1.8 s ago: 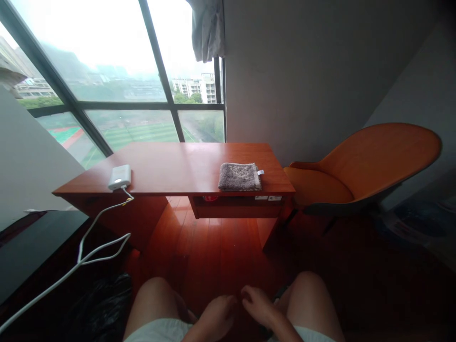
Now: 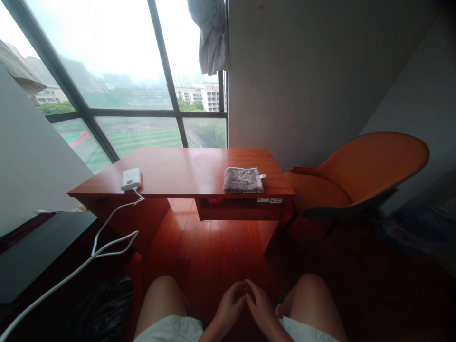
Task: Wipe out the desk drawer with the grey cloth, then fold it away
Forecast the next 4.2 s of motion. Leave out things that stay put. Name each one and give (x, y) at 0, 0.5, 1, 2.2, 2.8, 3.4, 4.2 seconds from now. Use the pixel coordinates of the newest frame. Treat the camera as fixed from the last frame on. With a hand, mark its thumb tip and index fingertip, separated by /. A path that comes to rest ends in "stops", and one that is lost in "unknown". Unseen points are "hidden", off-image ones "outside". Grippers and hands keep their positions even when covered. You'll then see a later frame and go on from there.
left hand: (244, 300)/(248, 285) (245, 300)/(247, 285) (246, 301)/(252, 293) (250, 307)/(254, 312) (248, 309)/(252, 312) (246, 313)/(251, 311) (247, 310)/(247, 301)
right hand: (248, 296)/(244, 282) (246, 299)/(244, 282) (247, 300)/(246, 283) (252, 303)/(249, 292) (251, 304)/(248, 295) (251, 308)/(246, 313) (251, 303)/(245, 306)

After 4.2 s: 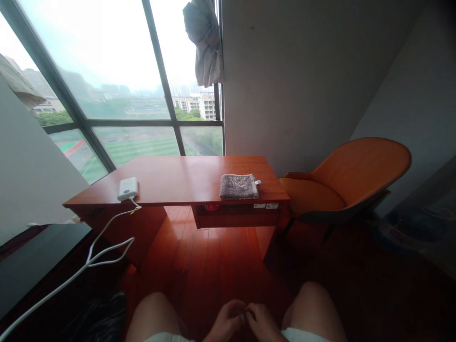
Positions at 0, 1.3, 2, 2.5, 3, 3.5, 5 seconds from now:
left hand: (246, 320)/(246, 312) (240, 312)/(241, 302) (239, 312)/(240, 300) stops

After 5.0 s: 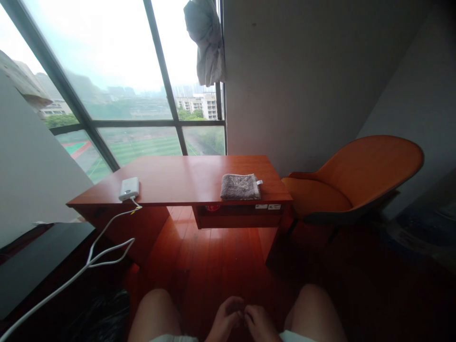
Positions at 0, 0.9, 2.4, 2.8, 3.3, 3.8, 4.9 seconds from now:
right hand: (248, 315)/(243, 323) (244, 323)/(239, 330) (244, 324)/(238, 333) (243, 326)/(238, 336) (243, 323)/(238, 332) (243, 321)/(238, 331) (242, 323)/(236, 334)

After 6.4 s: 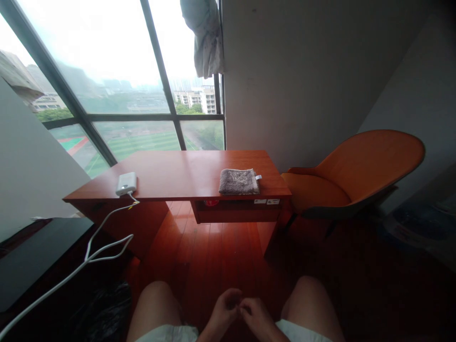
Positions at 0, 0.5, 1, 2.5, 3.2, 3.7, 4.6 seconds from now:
right hand: (242, 310)/(237, 316) (242, 309)/(238, 315) (242, 310)/(238, 315) (240, 302)/(240, 308) (239, 298)/(243, 303) stops

